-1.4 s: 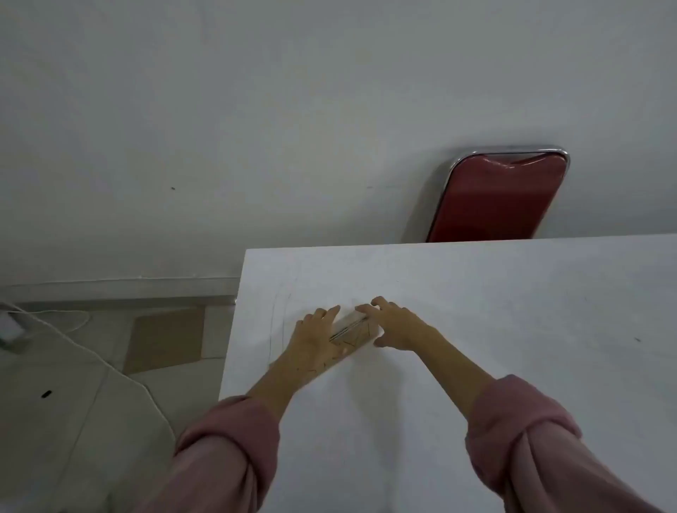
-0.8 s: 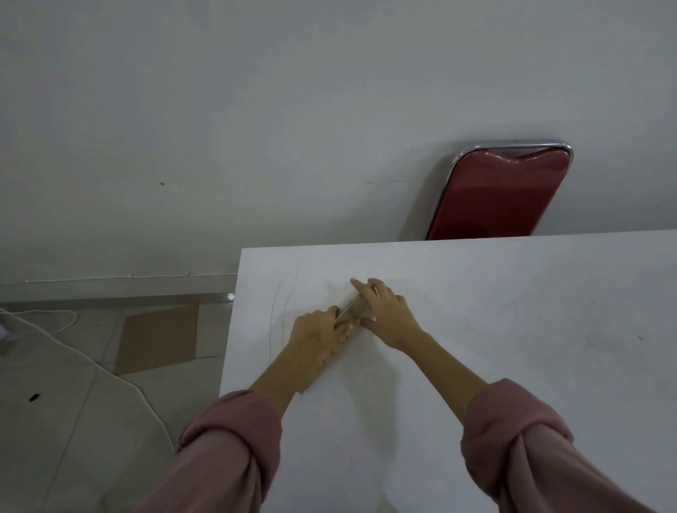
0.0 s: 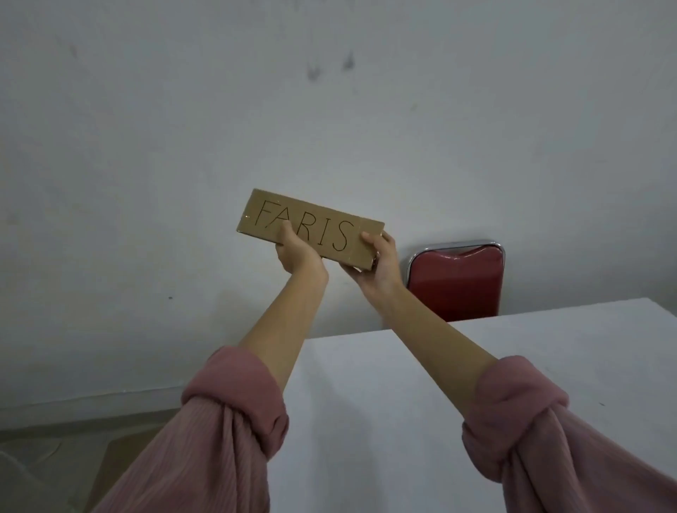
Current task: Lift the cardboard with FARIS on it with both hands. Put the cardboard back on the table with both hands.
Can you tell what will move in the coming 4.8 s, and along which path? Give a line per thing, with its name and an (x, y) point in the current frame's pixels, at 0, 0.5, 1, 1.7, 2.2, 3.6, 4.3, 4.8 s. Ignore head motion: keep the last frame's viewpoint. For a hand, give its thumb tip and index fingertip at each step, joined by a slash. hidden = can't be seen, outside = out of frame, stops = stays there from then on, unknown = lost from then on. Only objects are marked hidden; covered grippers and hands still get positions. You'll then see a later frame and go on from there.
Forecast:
brown cardboard name sign marked FARIS: (310, 228) (350, 176) (399, 179) (484, 207) outside outside outside outside
left hand: (290, 220)/(299, 223) (258, 159)/(277, 156) (310, 151)/(331, 165) (326, 171)/(364, 187) (506, 284)/(582, 318) outside outside outside
right hand: (358, 236)/(364, 229) (416, 159)/(412, 142) (479, 125)/(459, 149) (593, 117)/(571, 150) outside outside outside outside

